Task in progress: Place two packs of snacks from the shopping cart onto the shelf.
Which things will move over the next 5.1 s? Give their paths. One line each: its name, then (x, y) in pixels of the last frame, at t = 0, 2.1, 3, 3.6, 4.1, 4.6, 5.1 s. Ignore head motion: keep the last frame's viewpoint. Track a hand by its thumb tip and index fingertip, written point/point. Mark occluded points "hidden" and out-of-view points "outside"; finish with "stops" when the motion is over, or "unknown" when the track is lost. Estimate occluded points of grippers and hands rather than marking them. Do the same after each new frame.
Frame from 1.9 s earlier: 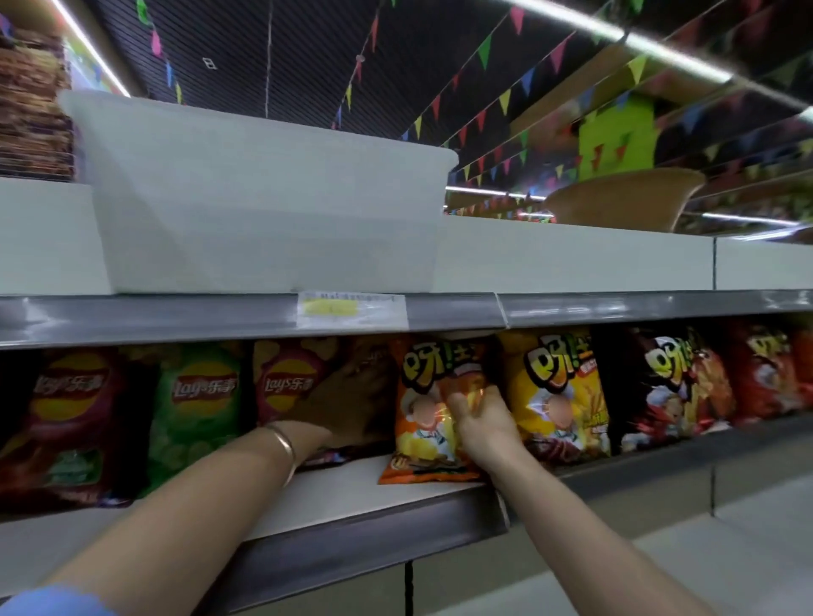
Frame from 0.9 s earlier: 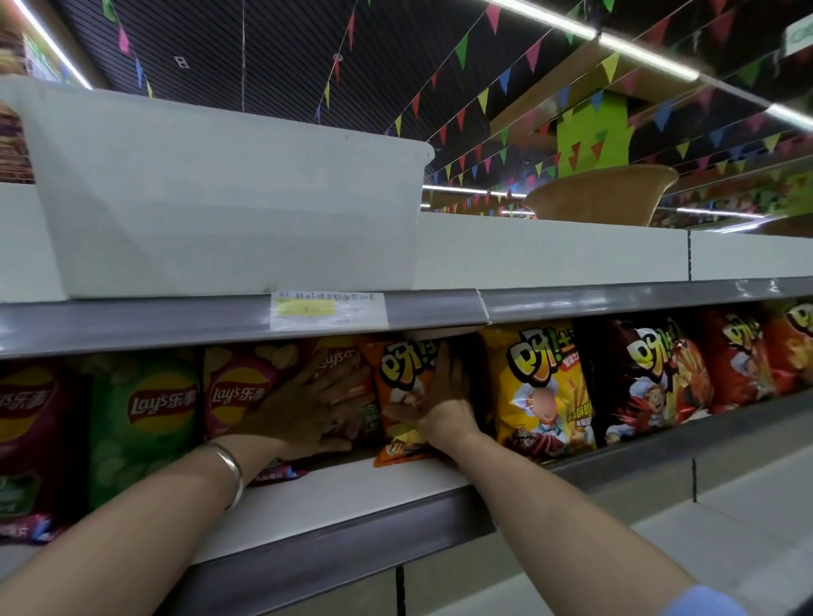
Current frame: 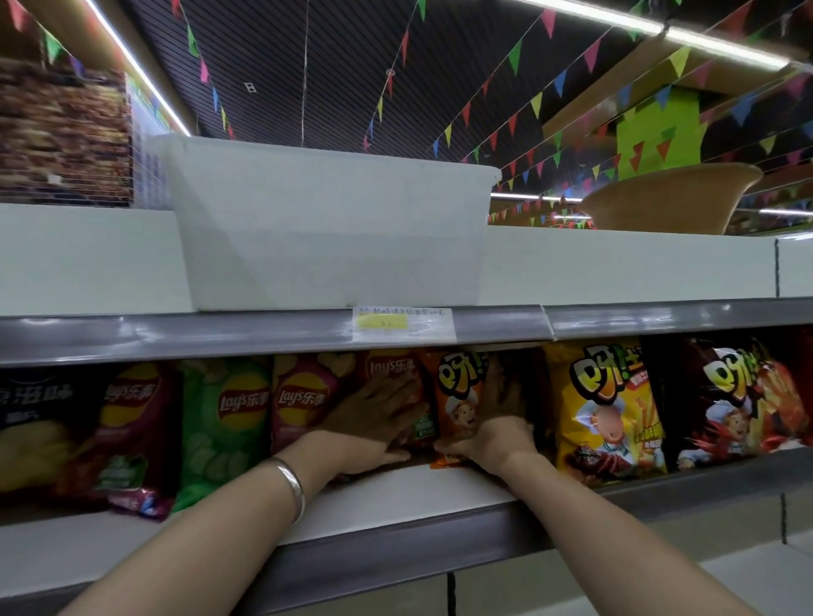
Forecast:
green Lay's chip bag: (226, 425) (196, 432) (202, 426) (212, 427) (213, 427) (231, 416) (223, 418)
crimson Lay's chip bag: (124, 434) (144, 441) (78, 440) (120, 434) (137, 431) (102, 425) (102, 425)
maroon Lay's chip bag: (309, 404) (309, 404) (309, 404) (309, 404) (309, 404) (326, 412) (323, 409)
left hand: (408, 447)/(424, 395) (178, 412)/(132, 356) (125, 395)/(48, 368) (164, 380)/(125, 370) (180, 394)/(113, 354) (245, 463)/(219, 378) (212, 496)/(179, 399)
right hand: (433, 441)/(499, 357) (184, 419)/(198, 344) (170, 405)/(176, 352) (173, 396)/(193, 348) (202, 408)/(212, 368) (253, 464)/(261, 359) (215, 490)/(219, 412)

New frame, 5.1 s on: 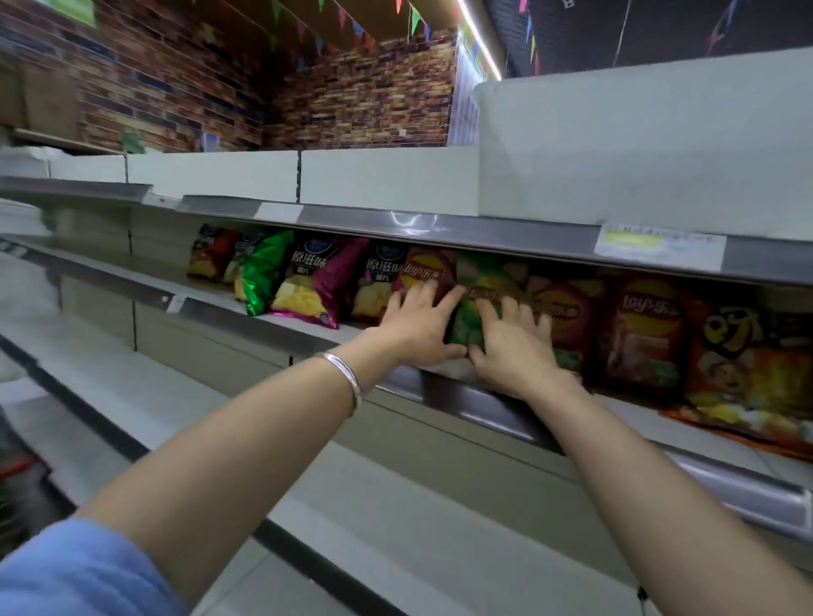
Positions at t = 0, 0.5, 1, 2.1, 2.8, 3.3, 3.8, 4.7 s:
green potato-stick snack bag: hidden hidden hidden outside outside outside outside (32, 324)
left hand: (467, 345)/(458, 279) (287, 339)/(285, 280) outside/(3, 293) outside outside outside outside outside
right hand: (469, 342)/(480, 296) (284, 332)/(298, 294) (0, 334)/(40, 303) outside outside outside outside (20, 332)/(23, 332)

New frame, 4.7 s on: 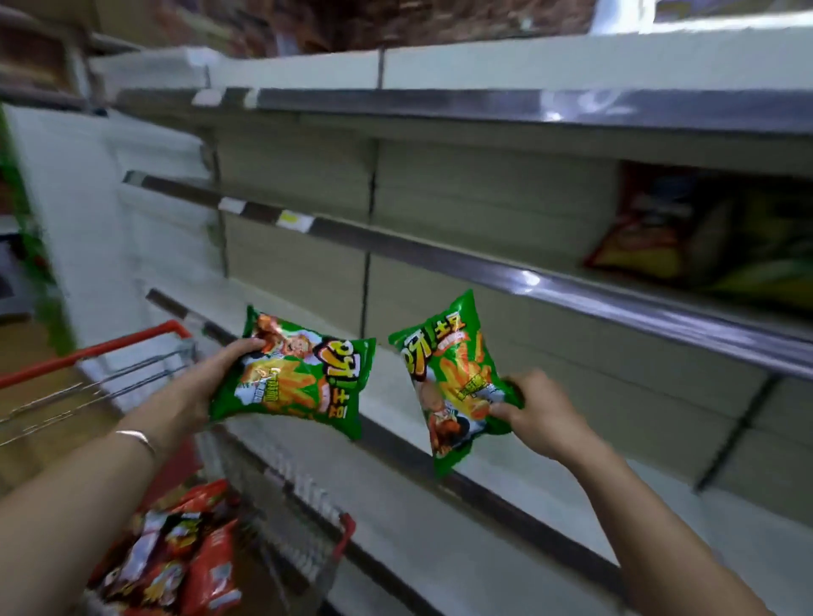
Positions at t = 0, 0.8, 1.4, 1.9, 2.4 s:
green potato-stick snack bag: (299, 372) outside hidden hidden hidden
green potato-stick snack bag: (453, 378) outside hidden hidden hidden
left hand: (277, 346)/(283, 367) outside unknown

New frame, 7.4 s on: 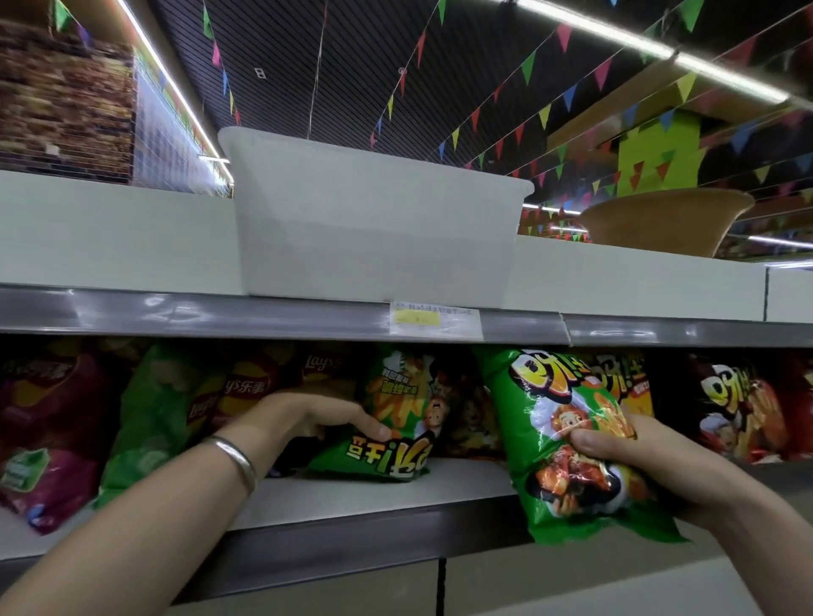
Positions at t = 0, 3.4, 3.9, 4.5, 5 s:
green potato-stick snack bag: (387, 417) hidden (350, 429) (367, 438) hidden
green potato-stick snack bag: (574, 438) (413, 447) (434, 437) (432, 433) (396, 409)
right hand: (589, 474)/(546, 423) (467, 483)/(417, 399) (461, 463)/(449, 416) (440, 459)/(427, 441) (392, 419)/(411, 424)

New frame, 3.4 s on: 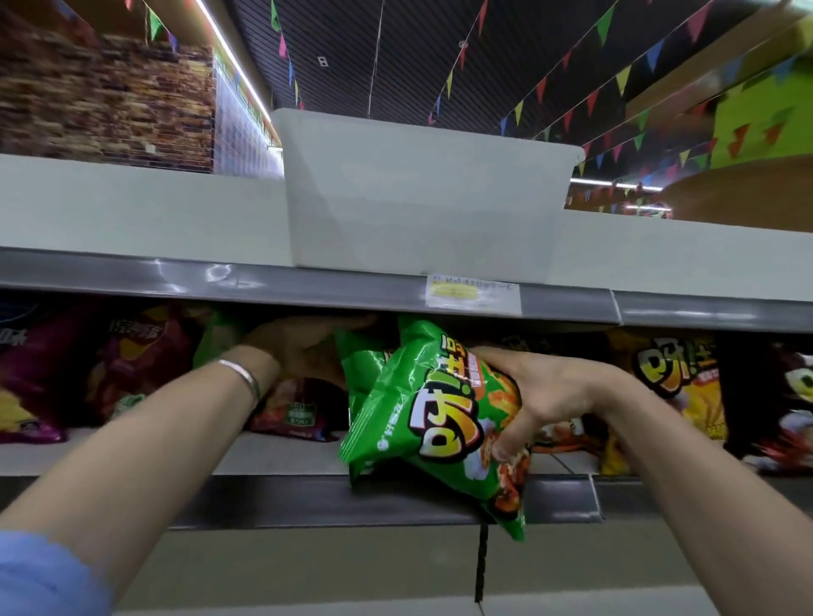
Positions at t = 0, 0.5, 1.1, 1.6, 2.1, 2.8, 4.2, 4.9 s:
green potato-stick snack bag: hidden (390, 398) (408, 409) hidden hidden hidden hidden hidden
green potato-stick snack bag: (447, 417) (469, 409) (469, 407) (437, 384) (444, 384) (455, 378) hidden hidden
right hand: (498, 455)/(453, 372) (494, 435)/(486, 391) (474, 431)/(466, 415) (432, 392)/(452, 400) (437, 381)/(453, 391) (459, 402)/(485, 385) unknown

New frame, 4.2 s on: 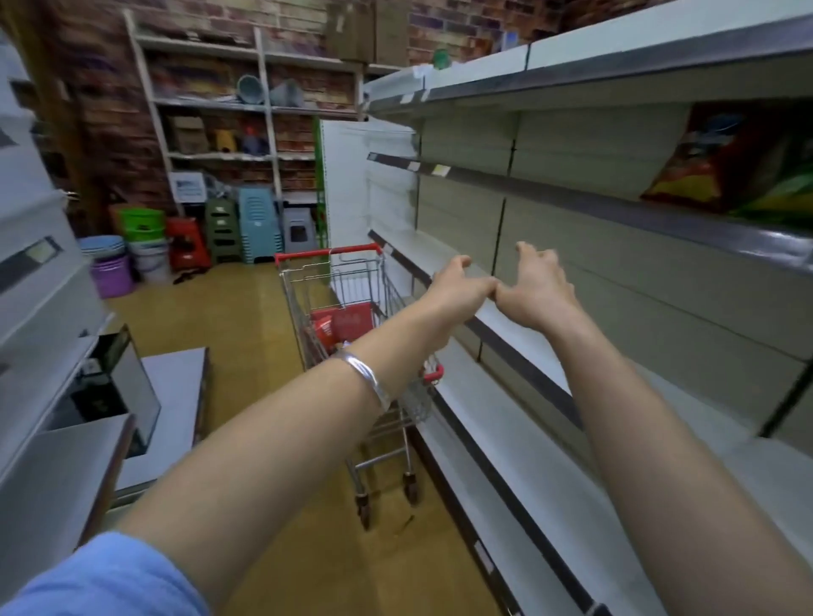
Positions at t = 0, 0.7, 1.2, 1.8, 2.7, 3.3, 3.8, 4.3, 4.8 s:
dark brown potato-stick snack bag: hidden (342, 368) (342, 368) (329, 358) (354, 395) (347, 378) (357, 318) (443, 277) (692, 306)
dark brown potato-stick snack bag: hidden (354, 356) (354, 356) (354, 356) (338, 351) (344, 356) (374, 287) (468, 254) outside
left hand: (493, 287)/(468, 260) (372, 254)/(362, 252) (352, 291)/(351, 293) (353, 348)/(339, 358) (364, 378)/(352, 391) (352, 365)/(351, 366) (364, 316)/(368, 308) (447, 281)/(460, 282) (694, 308)/(716, 312)
right hand: (486, 280)/(521, 249) (373, 253)/(394, 238) (376, 283)/(389, 274) (364, 353)/(369, 349) (356, 363)/(347, 362) (347, 360)/(344, 350) (374, 286)/(382, 277) (457, 264)/(485, 246) outside

